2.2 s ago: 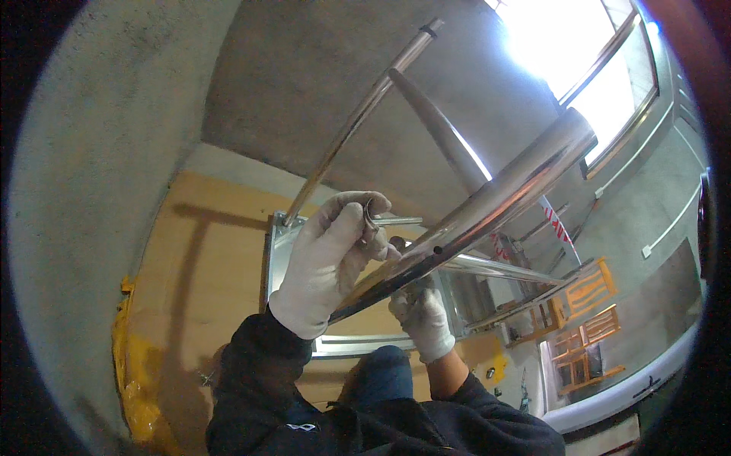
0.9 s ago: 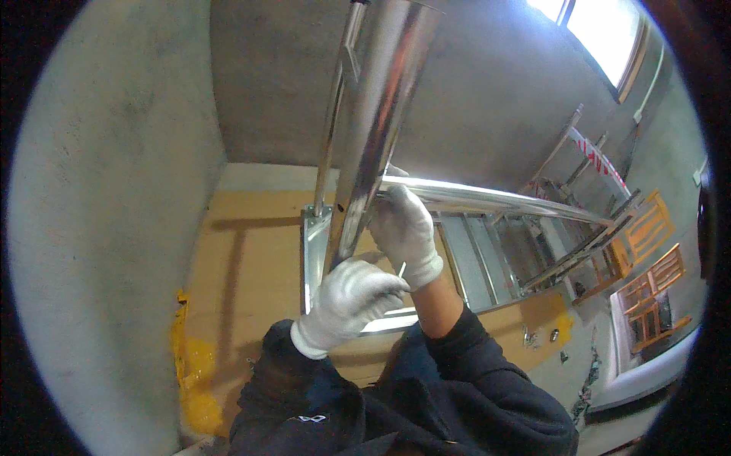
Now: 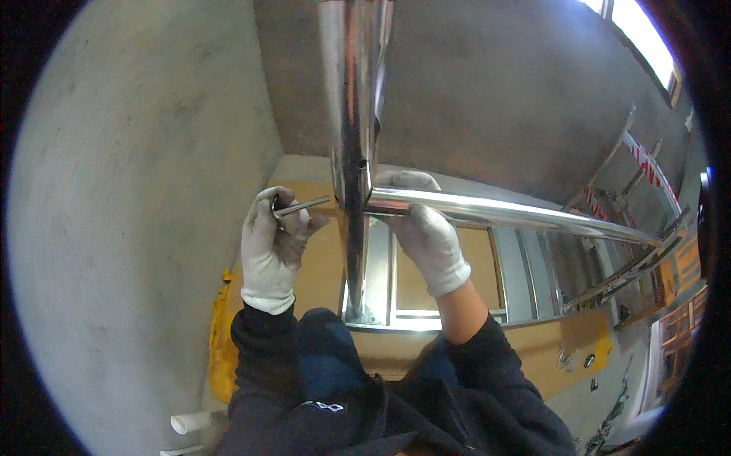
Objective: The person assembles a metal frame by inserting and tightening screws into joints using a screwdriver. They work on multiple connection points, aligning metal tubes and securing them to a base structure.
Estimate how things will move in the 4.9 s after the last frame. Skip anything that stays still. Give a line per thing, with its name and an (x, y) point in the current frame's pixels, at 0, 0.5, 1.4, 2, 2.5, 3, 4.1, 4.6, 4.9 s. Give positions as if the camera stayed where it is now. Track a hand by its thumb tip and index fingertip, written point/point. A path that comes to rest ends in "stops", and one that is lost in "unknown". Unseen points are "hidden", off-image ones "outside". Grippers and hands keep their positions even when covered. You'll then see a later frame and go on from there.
long bolt with curved washer: (299, 206) (318, 204) (333, 199) (334, 205) (336, 210) hidden hidden hidden hidden
left hand: (260, 215)/(280, 197) (277, 198)/(299, 188) (309, 194)/(316, 175) (323, 193)/(323, 183) (304, 183)/(331, 174) (313, 174)/(342, 163) (302, 172)/(325, 170) (311, 193)/(322, 177) (354, 207)/(321, 168)
right hand: (419, 208)/(399, 178) (413, 208)/(387, 180) (405, 210)/(383, 181) (401, 211)/(381, 182) (409, 209)/(384, 181) (406, 212)/(382, 185) (407, 205)/(396, 175) stops

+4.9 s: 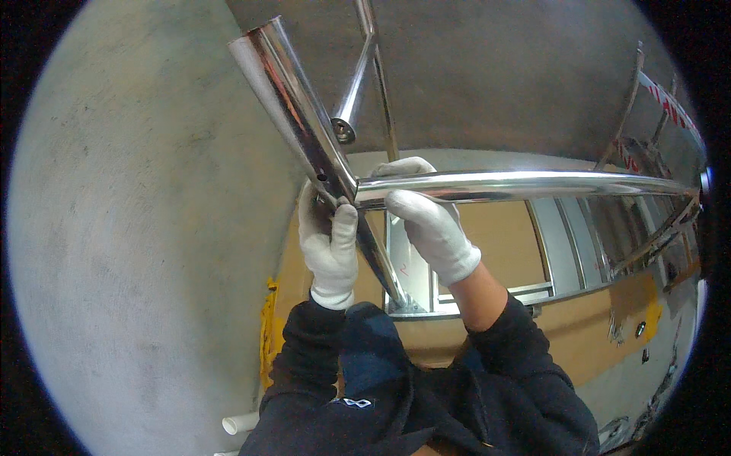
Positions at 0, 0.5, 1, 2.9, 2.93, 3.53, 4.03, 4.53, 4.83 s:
long steel cross tube: (523, 184) (526, 182) (524, 180) (530, 200) (530, 198) (524, 198) stops
left hand: (350, 207)/(318, 176) (382, 206)/(333, 176) (325, 205)/(317, 178) (301, 205)/(304, 192) (298, 205)/(301, 192) (296, 202)/(295, 191) stops
right hand: (392, 196)/(386, 170) (396, 196)/(384, 170) (399, 189)/(385, 166) (398, 220)/(390, 195) (397, 220)/(389, 196) (389, 219)/(387, 196) (385, 219)/(382, 196) stops

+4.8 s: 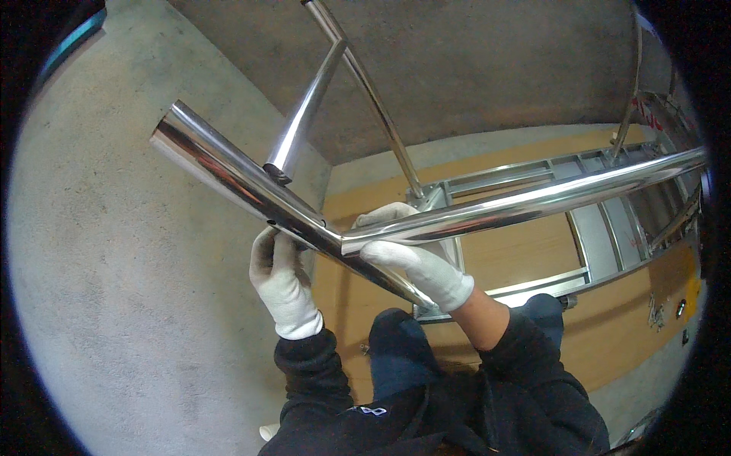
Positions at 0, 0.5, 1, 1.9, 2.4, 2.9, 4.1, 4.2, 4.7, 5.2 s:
long steel cross tube: (525, 203) (527, 203) (524, 201) (522, 186) (527, 191) (474, 222) (443, 229) (439, 232) (452, 231) (455, 222)
left hand: (282, 239)/(281, 227) (283, 240)/(278, 229) (319, 239)/(283, 221) (338, 238)/(305, 219) (356, 238)/(324, 217) (368, 251)/(331, 213) (360, 278)/(315, 215) (357, 278)/(312, 215) (356, 280)/(307, 215) (358, 273)/(304, 213)
right hand: (365, 252)/(366, 222) (364, 252)/(364, 225) (360, 247)/(366, 216) (368, 223)/(371, 191) (371, 234)/(372, 199) (388, 256)/(386, 209) (418, 267)/(427, 180) (415, 273)/(426, 176) (429, 271)/(428, 183) (422, 260)/(429, 184)

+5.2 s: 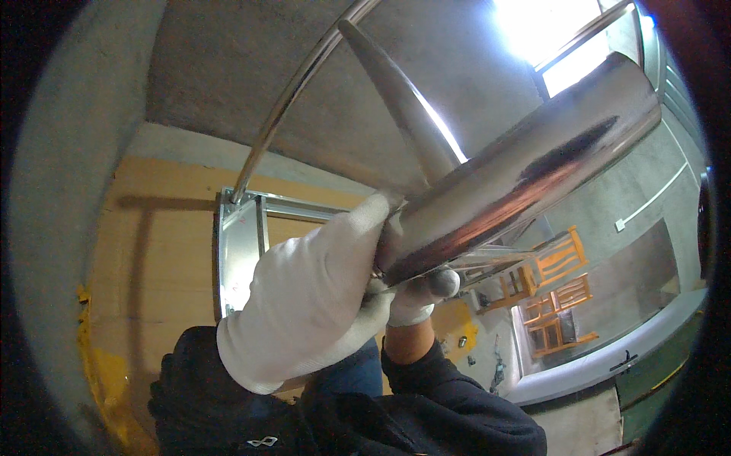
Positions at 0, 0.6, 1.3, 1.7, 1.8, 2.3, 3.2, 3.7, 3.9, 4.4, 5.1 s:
long bolt with curved washer: hidden hidden (341, 233) (327, 234) (332, 230) (324, 228) (322, 232) (323, 232) (325, 233) (322, 227) (324, 233)
left hand: (379, 290)/(379, 197) (377, 285)/(368, 209) (308, 234)/(316, 215) (314, 243)/(318, 224) (311, 242)/(317, 228) (306, 235)/(311, 222) (303, 233)/(315, 216) (308, 232)/(305, 227) (305, 231)/(307, 217) (310, 233)/(310, 221) (316, 238)/(316, 219)
right hand: (446, 280)/(421, 216) (427, 271)/(409, 232) (399, 255)/(392, 240) (410, 253)/(399, 214) (405, 252)/(397, 214) (409, 251)/(395, 213) (404, 247)/(392, 212) (406, 248)/(391, 212) (411, 251)/(393, 214) (403, 250)/(387, 210) (405, 253)/(388, 213)

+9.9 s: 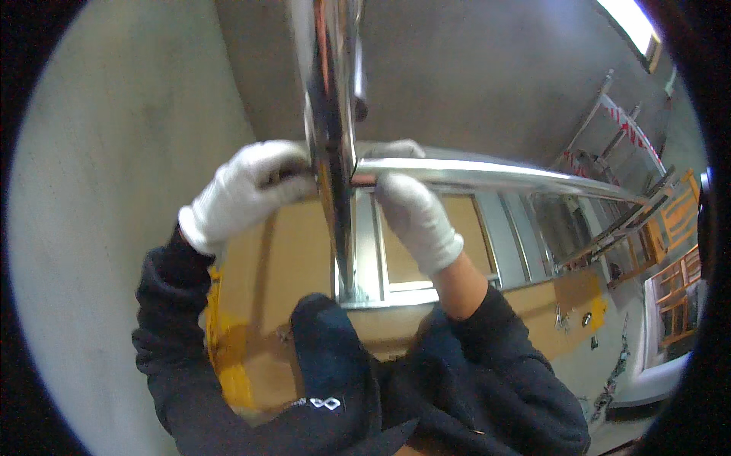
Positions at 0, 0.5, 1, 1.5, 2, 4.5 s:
long steel cross tube: (503, 177) (477, 174) (477, 178) (483, 180) (470, 177) (535, 159)
left hand: (305, 186)/(307, 169) (287, 178)/(301, 148) (284, 179)/(296, 148) (298, 184)/(305, 180) (296, 180)/(299, 164) (252, 206)/(254, 183)
right hand: (389, 181)/(378, 156) (397, 179)/(377, 149) (385, 189)/(366, 180) (383, 189)/(372, 159) (378, 182)/(371, 152) (484, 341)/(486, 341)

